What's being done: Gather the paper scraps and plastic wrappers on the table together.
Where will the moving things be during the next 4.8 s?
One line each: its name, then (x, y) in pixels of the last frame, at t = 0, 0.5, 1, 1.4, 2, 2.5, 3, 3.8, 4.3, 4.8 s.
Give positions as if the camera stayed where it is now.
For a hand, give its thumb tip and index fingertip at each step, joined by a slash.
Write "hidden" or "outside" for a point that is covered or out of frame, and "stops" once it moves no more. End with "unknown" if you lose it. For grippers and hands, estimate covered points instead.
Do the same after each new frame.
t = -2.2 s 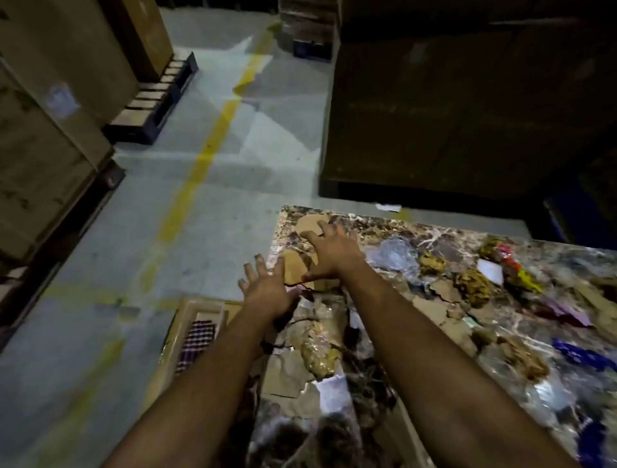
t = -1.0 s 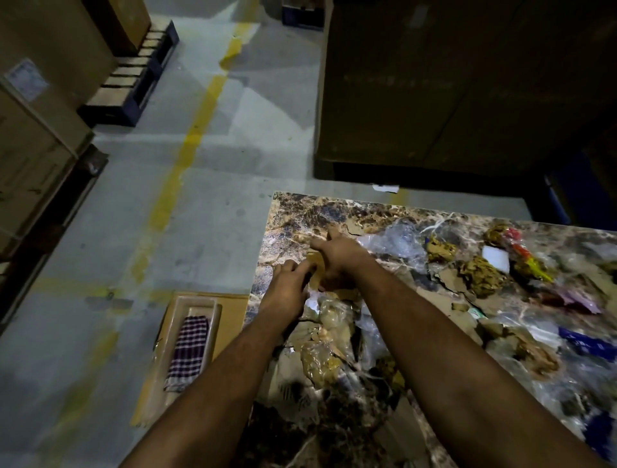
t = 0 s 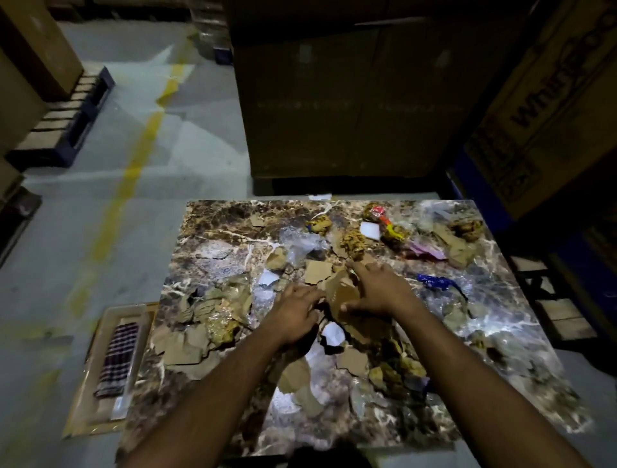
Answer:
dark blue plastic wrapper: (438, 339) (438, 339) (438, 339) (438, 339) (438, 339) (438, 339) (434, 338) (426, 320) (421, 309) (421, 309)
bunch of flat brown cardboard pieces: (349, 301) (319, 304) (319, 304) (319, 304) (319, 304) (319, 304) (342, 346) (333, 357) (329, 362) (329, 362)
crumpled clear plastic wrap: (302, 243) (302, 243) (292, 248) (316, 250) (365, 292) (375, 295) (366, 273) (366, 273) (366, 273) (359, 269)
left hand: (316, 309)/(323, 289) (259, 251)/(261, 237) (271, 250)/(272, 233) (266, 267)/(271, 251) (347, 300)/(351, 292) (347, 300)/(351, 282) (380, 425)/(386, 385) (380, 342)/(395, 321) (355, 302)/(355, 273) (365, 299)/(359, 276)
right hand: (341, 307)/(349, 261) (294, 246)/(308, 218) (289, 264)/(296, 242) (313, 257)/(318, 239) (374, 307)/(374, 283) (383, 312)/(388, 271) (406, 424)/(399, 356) (411, 343)/(401, 319) (360, 299)/(362, 274) (362, 299)/(365, 279)

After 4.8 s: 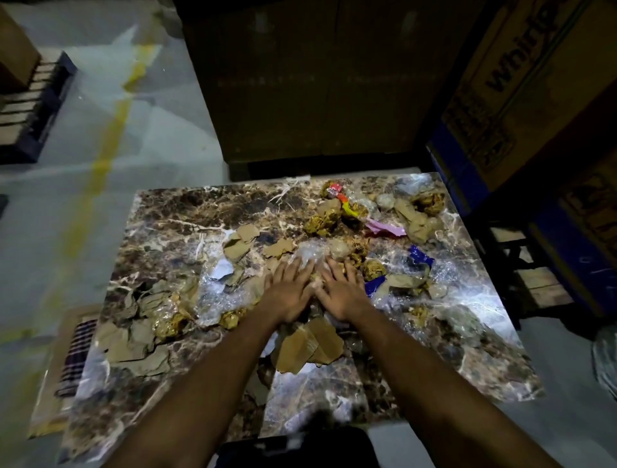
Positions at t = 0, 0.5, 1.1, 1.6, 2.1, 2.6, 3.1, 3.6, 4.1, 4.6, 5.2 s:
bunch of torn cardboard scraps: (132, 340) (132, 340) (132, 340) (135, 332) (141, 324) (155, 326) (191, 265) (317, 260) (324, 274) (324, 273) (323, 268)
left hand: (315, 282)/(311, 259) (310, 278)/(309, 257) (198, 309)/(200, 290) (152, 376)/(129, 308) (158, 344)/(147, 308) (157, 337)/(156, 322) (197, 278)/(192, 259) (313, 281)/(315, 252) (324, 295)/(317, 262) (331, 289)/(318, 256) (371, 320)/(371, 282)
right hand: (313, 283)/(319, 262) (315, 285)/(313, 253) (183, 279)/(183, 257) (155, 352)/(121, 298) (155, 341)/(138, 307) (161, 330)/(156, 316) (203, 273)/(200, 252) (319, 279)/(329, 250) (325, 287)/(334, 260) (330, 273)/(329, 255) (409, 297)/(416, 268)

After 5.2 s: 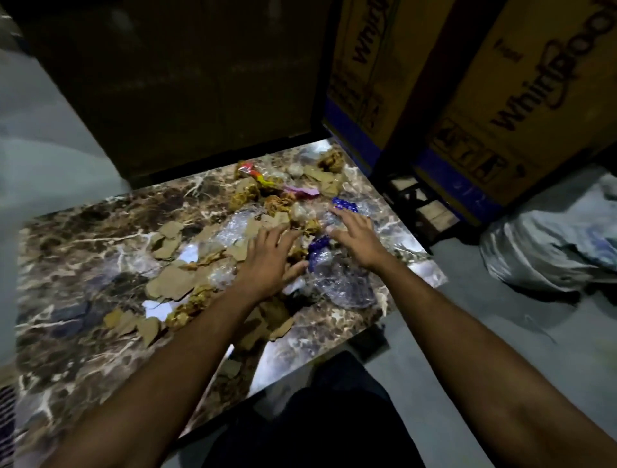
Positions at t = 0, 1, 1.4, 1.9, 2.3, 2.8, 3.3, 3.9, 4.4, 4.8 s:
red and yellow wrapper: (255, 174) (255, 174) (255, 174) (255, 174) (255, 174) (255, 174) (255, 174) (255, 174) (263, 182) (270, 190)
crumpled clear plastic film: (345, 282) (332, 236) (269, 210) (230, 231) (245, 230) (235, 209) (245, 188) stops
crumpled brown paper: (325, 180) (325, 180) (325, 180) (325, 180) (325, 180) (325, 180) (325, 180) (317, 173) (319, 183) (314, 197)
left hand: (305, 261)/(297, 231) (340, 262)/(340, 243) (273, 240)/(266, 220) (247, 257)/(225, 230) (246, 256)/(236, 229) (252, 249)/(231, 229) (246, 227)/(219, 210) (303, 176)/(292, 148) (298, 209)/(292, 181) (300, 208)/(290, 195)
right hand: (327, 228)/(329, 209) (344, 239)/(339, 223) (283, 215)/(278, 195) (241, 249)/(238, 229) (244, 254)/(248, 244) (262, 235)/(246, 224) (294, 209)/(288, 195) (328, 191)/(316, 156) (330, 191)/(312, 166) (316, 209)/(309, 196)

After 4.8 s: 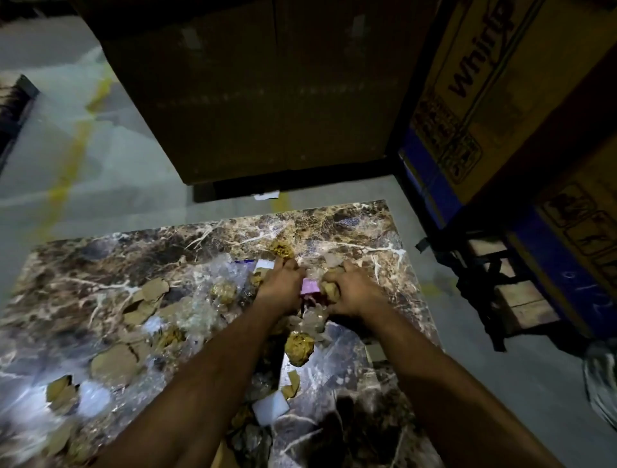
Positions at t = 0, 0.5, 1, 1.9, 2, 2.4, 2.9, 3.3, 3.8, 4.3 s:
pink paper scrap: (309, 287) (239, 301) (160, 371) (192, 378) (185, 379) (168, 389) (148, 404) stops
red and yellow wrapper: (259, 283) (255, 322) hidden hidden hidden hidden (112, 370) stops
bunch of flat brown cardboard pieces: outside outside outside outside outside outside outside (194, 464) (196, 455) (201, 428)
crumpled brown paper: (330, 288) (279, 306) (196, 367) (207, 356) (204, 358) (194, 370) stops
small cardboard square: (376, 352) (376, 352) (376, 352) (376, 352) (376, 352) (355, 355) (327, 359) (302, 362) (296, 378) hidden
left hand: (307, 299)/(301, 275) (236, 314)/(232, 284) (163, 392)/(158, 335) (190, 389)/(182, 337) (181, 395)/(177, 334) (176, 410)/(149, 331) (205, 461)/(194, 419) outside outside outside/(202, 464)
right hand: (322, 312)/(322, 287) (263, 345)/(258, 297) (197, 401)/(176, 358) (194, 404)/(194, 334) (197, 410)/(195, 329) (204, 389)/(212, 301) (324, 362)/(346, 333) (309, 374)/(302, 343) (294, 402)/(294, 380) (252, 457)/(247, 440)

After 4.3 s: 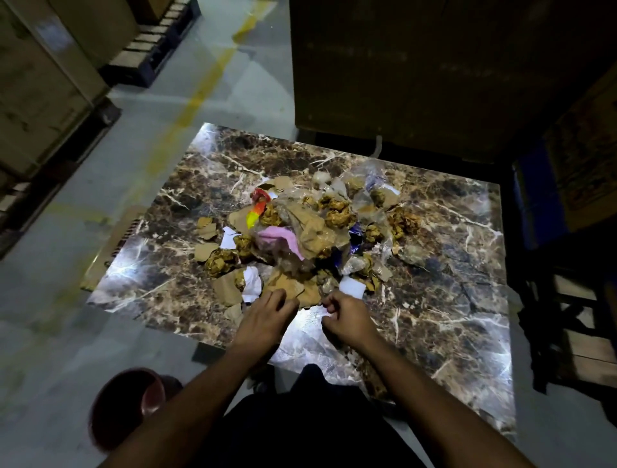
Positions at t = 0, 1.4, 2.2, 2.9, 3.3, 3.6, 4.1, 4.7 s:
left hand: (282, 323)/(291, 307) (205, 253)/(223, 228) (214, 233)/(220, 222) (287, 200)/(297, 189) (287, 181)/(290, 171) (298, 214)/(299, 192) (308, 237)/(313, 203) (305, 235)/(313, 205)
right hand: (327, 319)/(325, 308) (217, 261)/(215, 250) (288, 204)/(302, 187) (324, 205)/(329, 186) (359, 161)/(369, 144) (340, 190)/(342, 175) (342, 183)/(350, 193) (302, 227)/(314, 209)

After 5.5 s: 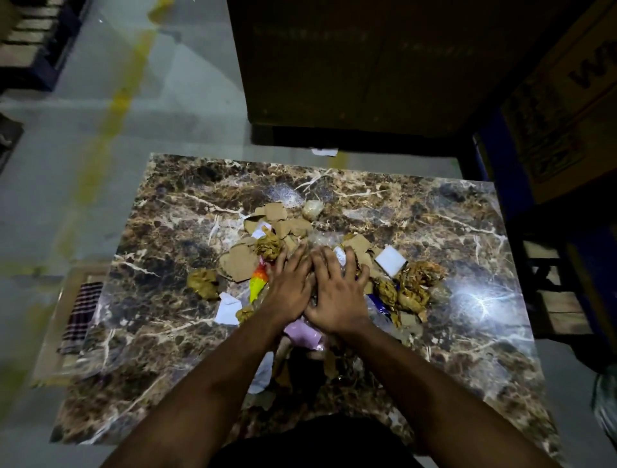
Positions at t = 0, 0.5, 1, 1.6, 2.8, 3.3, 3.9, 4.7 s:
pink paper scrap: (304, 334) (304, 334) (304, 334) (304, 334) (304, 334) (304, 334) (304, 334) (278, 338)
left hand: (313, 270)/(314, 251) (310, 261)/(306, 235) (241, 281)/(224, 269) (222, 294)/(224, 276) (322, 266)/(325, 239) (307, 279)/(307, 257) (301, 273)/(297, 246) (275, 383)/(289, 363)
right hand: (301, 296)/(316, 252) (348, 265)/(364, 220) (404, 269)/(417, 258) (376, 291)/(393, 275) (299, 303)/(306, 267) (301, 315)/(308, 261) (428, 266)/(440, 240) (377, 369)/(421, 320)

